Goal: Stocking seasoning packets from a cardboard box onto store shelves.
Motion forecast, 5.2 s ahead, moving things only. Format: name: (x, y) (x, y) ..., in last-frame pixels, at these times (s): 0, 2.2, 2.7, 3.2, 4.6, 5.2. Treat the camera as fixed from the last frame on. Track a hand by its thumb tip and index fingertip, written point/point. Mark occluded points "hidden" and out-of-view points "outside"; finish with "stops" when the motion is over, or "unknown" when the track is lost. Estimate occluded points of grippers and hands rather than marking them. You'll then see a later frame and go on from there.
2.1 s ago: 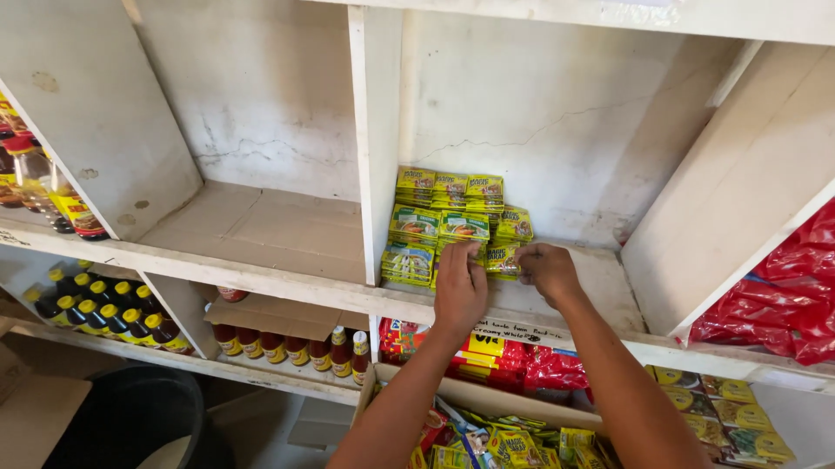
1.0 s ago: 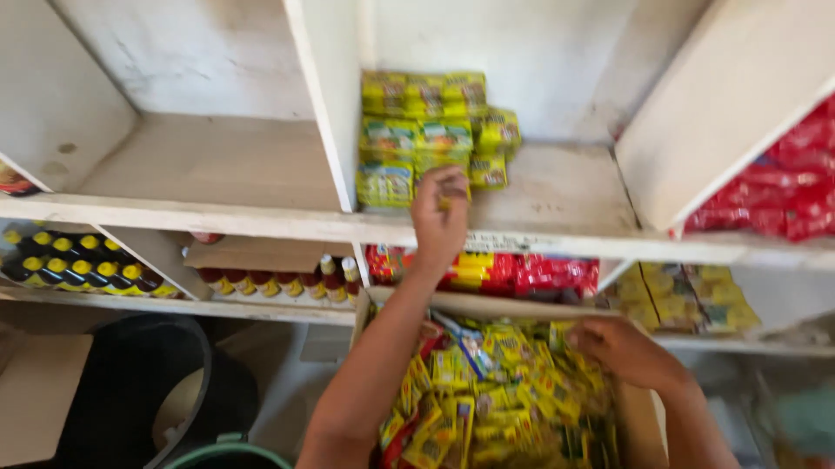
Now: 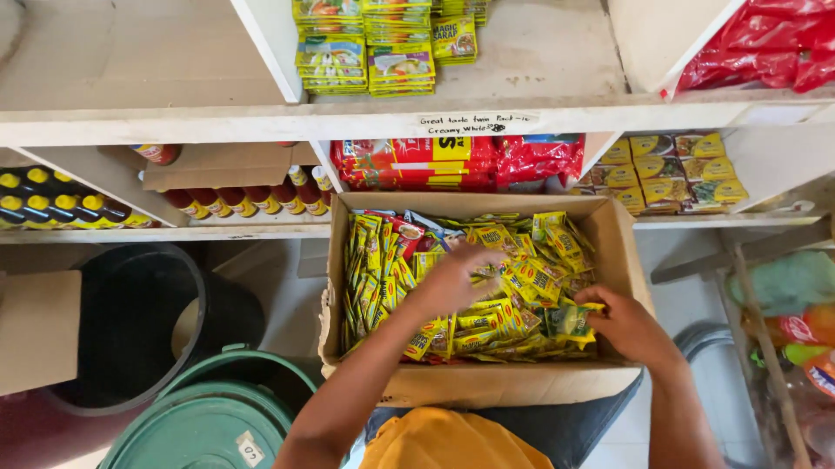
right hand: (586, 318)/(577, 299) (508, 315)/(512, 301) (513, 312)/(516, 299) (519, 293)/(522, 283) (470, 236)/(471, 242) (472, 232)/(477, 239)

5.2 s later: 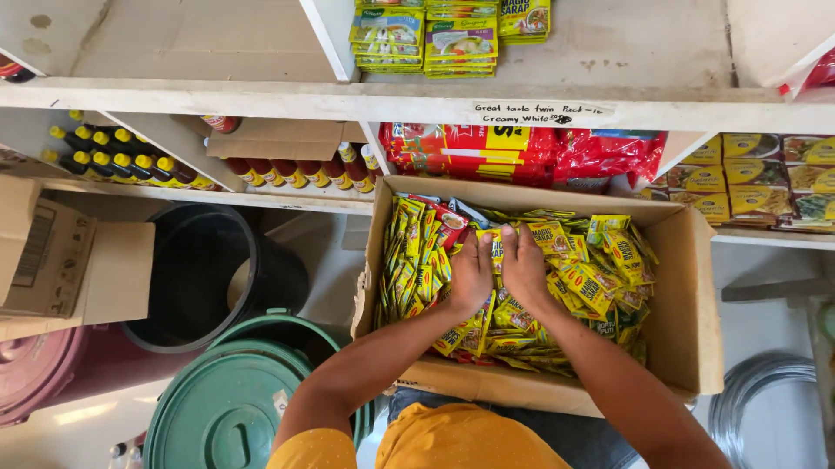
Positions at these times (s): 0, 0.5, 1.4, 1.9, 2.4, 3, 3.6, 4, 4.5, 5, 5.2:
yellow Magic Sarap seasoning packet: (496, 248) (491, 238) (528, 88) outside outside outside outside (527, 7) stops
left hand: (488, 237)/(485, 244) (469, 222)/(474, 234) (495, 110)/(496, 95) (504, 19)/outside (494, 24)/outside (485, 9)/outside (488, 12)/outside (484, 53)/(487, 14) (489, 232)/(490, 218) (478, 244)/(474, 237) (474, 243)/(469, 236)
right hand: (505, 229)/(511, 237) (504, 231)/(506, 235) (561, 90)/(556, 80) outside outside outside outside outside (532, 232)/(532, 224) (543, 219)/(547, 215) (547, 225)/(549, 221)

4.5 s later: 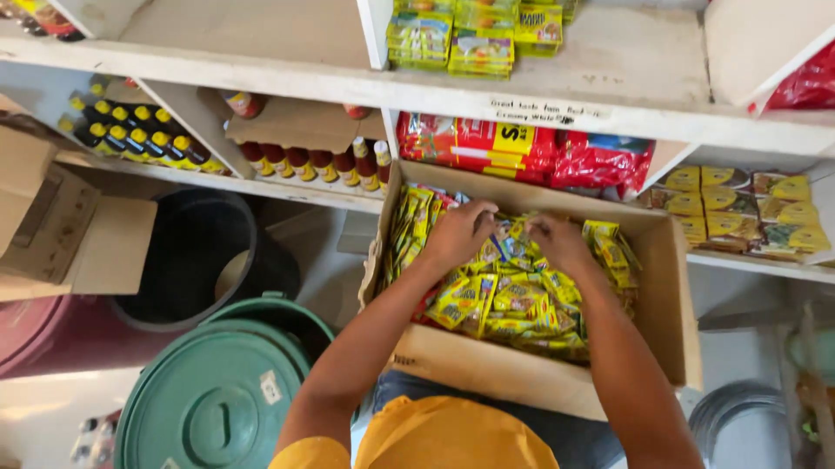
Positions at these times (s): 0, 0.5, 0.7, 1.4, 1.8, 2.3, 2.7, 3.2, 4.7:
yellow Magic Sarap seasoning packet: hidden hidden hidden hidden (491, 248) (495, 237) (495, 243) (507, 208) outside
left hand: (489, 221)/(491, 209) (476, 242)/(472, 236) (472, 241)/(468, 235) (479, 247)/(475, 244) (490, 253)/(489, 248) (497, 249)/(494, 249) (497, 251)/(497, 245) (496, 225)/(497, 215) outside
right hand: (526, 232)/(526, 227) (535, 222)/(539, 220) (539, 227)/(541, 225) (518, 247)/(518, 243) (489, 262)/(496, 260) (499, 249)/(496, 251) (505, 244)/(502, 246) (519, 218)/(524, 217) outside

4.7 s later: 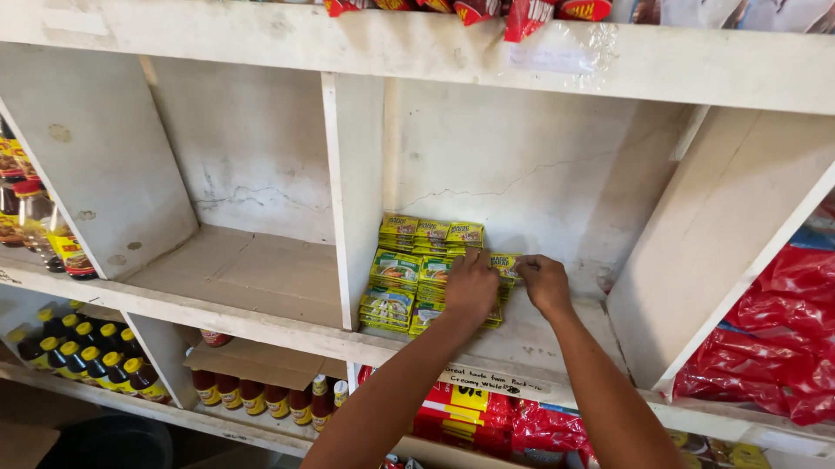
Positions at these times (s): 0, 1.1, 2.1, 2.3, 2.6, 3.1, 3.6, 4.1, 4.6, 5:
yellow Magic Sarap seasoning packet: hidden hidden hidden hidden outside outside outside outside (467, 467) (481, 398)
left hand: (488, 282)/(486, 280) (519, 339)/(519, 319) outside outside outside outside outside outside outside (476, 409)/(461, 376)
right hand: (517, 265)/(520, 262) (542, 298)/(538, 288) outside outside outside outside outside outside outside (510, 407)/(519, 391)

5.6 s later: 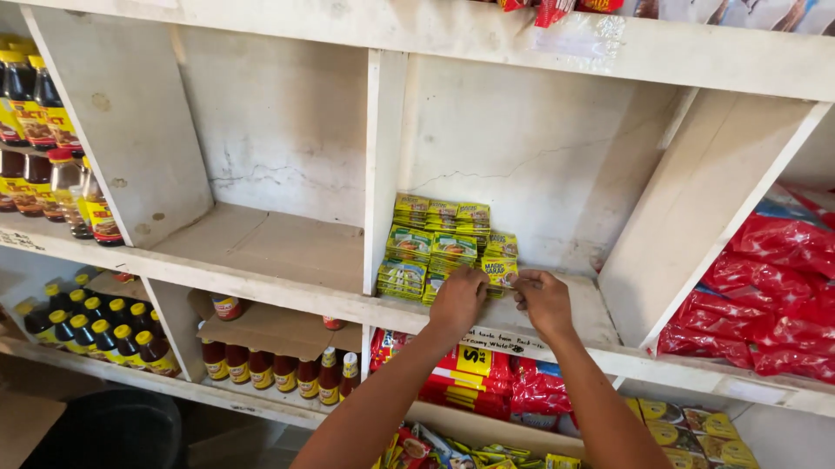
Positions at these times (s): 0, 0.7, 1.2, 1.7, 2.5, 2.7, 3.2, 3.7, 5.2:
yellow Magic Sarap seasoning packet: outside outside outside outside outside outside outside outside (493, 433)
left hand: (483, 288)/(483, 285) (476, 292)/(473, 291) (471, 290)/(470, 286) (474, 288)/(467, 287) (492, 329)/(489, 320) (489, 401)/(484, 398) outside outside (488, 440)/(485, 453)
right hand: (512, 278)/(517, 277) (503, 281)/(508, 283) (496, 289)/(507, 283) (497, 290)/(508, 283) (505, 321)/(507, 315) (495, 415)/(490, 405) outside outside (508, 430)/(504, 441)

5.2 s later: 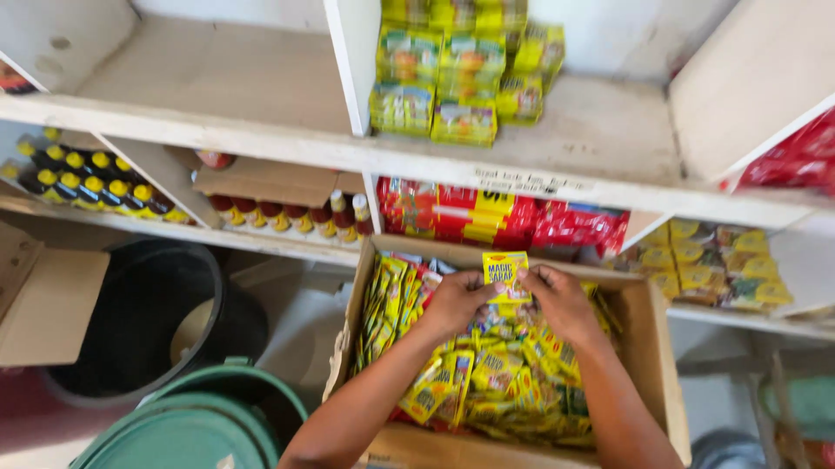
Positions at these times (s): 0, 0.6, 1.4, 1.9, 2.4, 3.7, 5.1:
yellow Magic Sarap seasoning packet: (506, 276) (527, 125) (517, 85) (514, 87) (518, 95) stops
yellow Magic Sarap seasoning packet: hidden (511, 307) (511, 307) (511, 307) (511, 307) (502, 309) (498, 294)
left hand: (500, 287)/(498, 296) (516, 139)/(496, 122) (500, 109)/(498, 105) (494, 106)/(492, 98) (500, 113)/(495, 98) (495, 312)/(489, 306) (495, 304)/(490, 304)
right hand: (522, 276)/(518, 284) (551, 126)/(541, 136) (532, 81)/(531, 88) (529, 82)/(533, 92) (549, 73)/(556, 86) (517, 310)/(513, 306) (512, 305)/(508, 306)

